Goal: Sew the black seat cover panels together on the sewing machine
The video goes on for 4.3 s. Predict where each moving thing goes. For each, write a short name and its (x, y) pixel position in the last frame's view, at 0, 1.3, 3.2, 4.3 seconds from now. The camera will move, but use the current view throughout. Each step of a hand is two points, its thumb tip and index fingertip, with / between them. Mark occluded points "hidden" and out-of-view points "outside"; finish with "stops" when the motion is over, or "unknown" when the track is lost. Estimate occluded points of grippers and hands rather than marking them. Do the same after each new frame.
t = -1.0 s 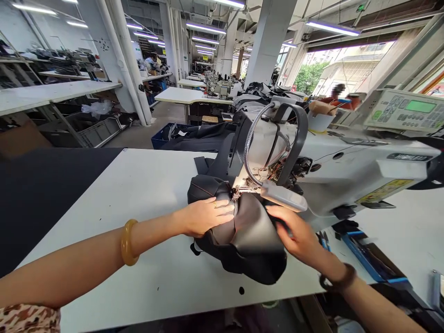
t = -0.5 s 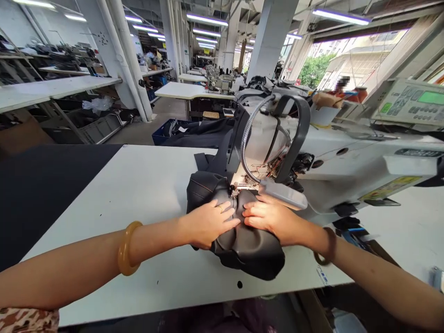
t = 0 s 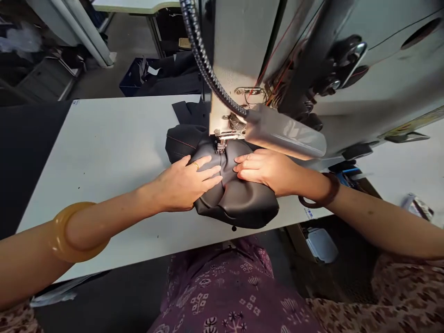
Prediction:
black leather seat cover: (225, 185) (224, 176) (213, 187) (218, 191)
left hand: (199, 188)/(219, 181) (199, 176)/(215, 170) unknown

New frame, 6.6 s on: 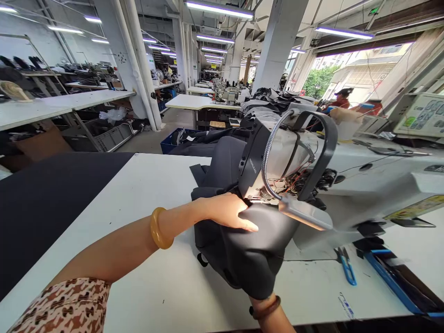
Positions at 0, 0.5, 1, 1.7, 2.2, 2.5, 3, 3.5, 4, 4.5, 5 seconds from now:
black leather seat cover: (236, 242) (242, 251) (252, 235) (247, 247) (250, 245) (254, 247) (237, 234) (230, 213) (229, 237) (230, 239) (229, 241)
left hand: (256, 230)/(237, 222) (249, 228)/(239, 228) (238, 230)/(242, 219) (242, 227)/(246, 218) (246, 226)/(250, 215) (249, 224)/(251, 214) (218, 189)/(211, 196) unknown

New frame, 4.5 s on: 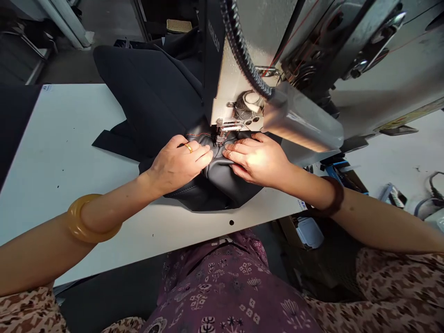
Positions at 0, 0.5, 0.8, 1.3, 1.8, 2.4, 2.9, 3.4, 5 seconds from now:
black leather seat cover: (198, 182) (197, 184) (199, 187) (179, 131) (179, 129) (181, 140) (181, 143) (180, 140) (195, 146)
left hand: (203, 157)/(211, 156) (205, 159)/(214, 153) (204, 158)/(212, 153) (209, 159)/(211, 148) (210, 167)/(214, 156) (212, 161)/(213, 150) (217, 165)/(215, 146) (220, 173)/(216, 160) (234, 189)/(221, 171)
right hand: (232, 165)/(226, 157) (228, 168)/(225, 157) (227, 168)/(222, 161) (230, 158)/(227, 156) (216, 178)/(220, 159) (237, 153)/(229, 153) (238, 150)/(229, 149) (231, 161)/(228, 159) unknown

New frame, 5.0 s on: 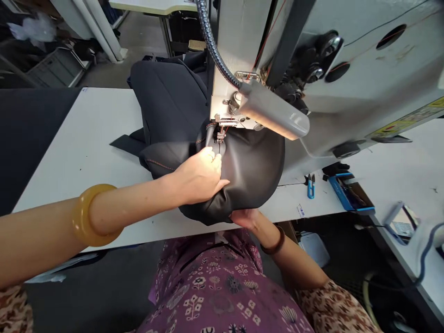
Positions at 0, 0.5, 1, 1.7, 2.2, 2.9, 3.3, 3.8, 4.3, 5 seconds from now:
black leather seat cover: (198, 139) (195, 133) (193, 132) (198, 141) (188, 137) (186, 137) (185, 136) (185, 134) (185, 133) (184, 129)
left hand: (228, 180)/(219, 164) (223, 170)/(219, 162) (225, 166)/(220, 157) (192, 184)/(212, 161) (204, 183)/(219, 163) (206, 178)/(221, 153) (207, 174)/(222, 153) (206, 170)/(222, 150) (201, 164)/(220, 157) (207, 154)/(221, 151)

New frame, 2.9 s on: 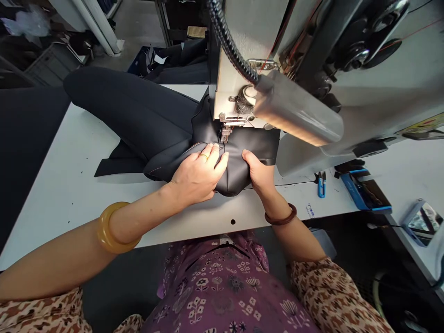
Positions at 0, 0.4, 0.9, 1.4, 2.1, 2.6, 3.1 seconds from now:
black leather seat cover: (187, 137) (186, 136) (185, 133) (186, 132) (184, 127) (183, 126) (185, 136)
left hand: (211, 181)/(226, 154) (211, 177)/(227, 154) (210, 172)/(227, 150) (204, 167)/(225, 158) (211, 156)/(225, 152) (209, 155)/(222, 156) (161, 168)/(150, 156)
right hand: (245, 151)/(249, 141) (245, 147)/(249, 136) (243, 141)/(246, 132) (239, 148)/(244, 134) (240, 135)/(245, 127) (239, 127)/(244, 118) (261, 169)/(260, 165)

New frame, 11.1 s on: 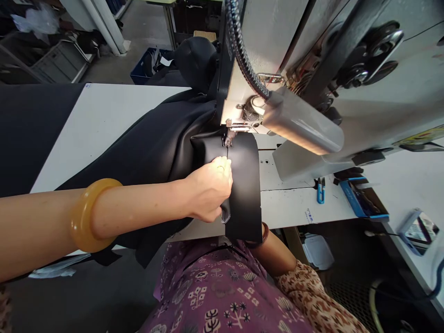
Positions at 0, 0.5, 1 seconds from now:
black leather seat cover: (177, 155) (175, 153) (172, 143)
left hand: (219, 203)/(229, 175) (215, 181)/(226, 177) (205, 166)/(222, 169)

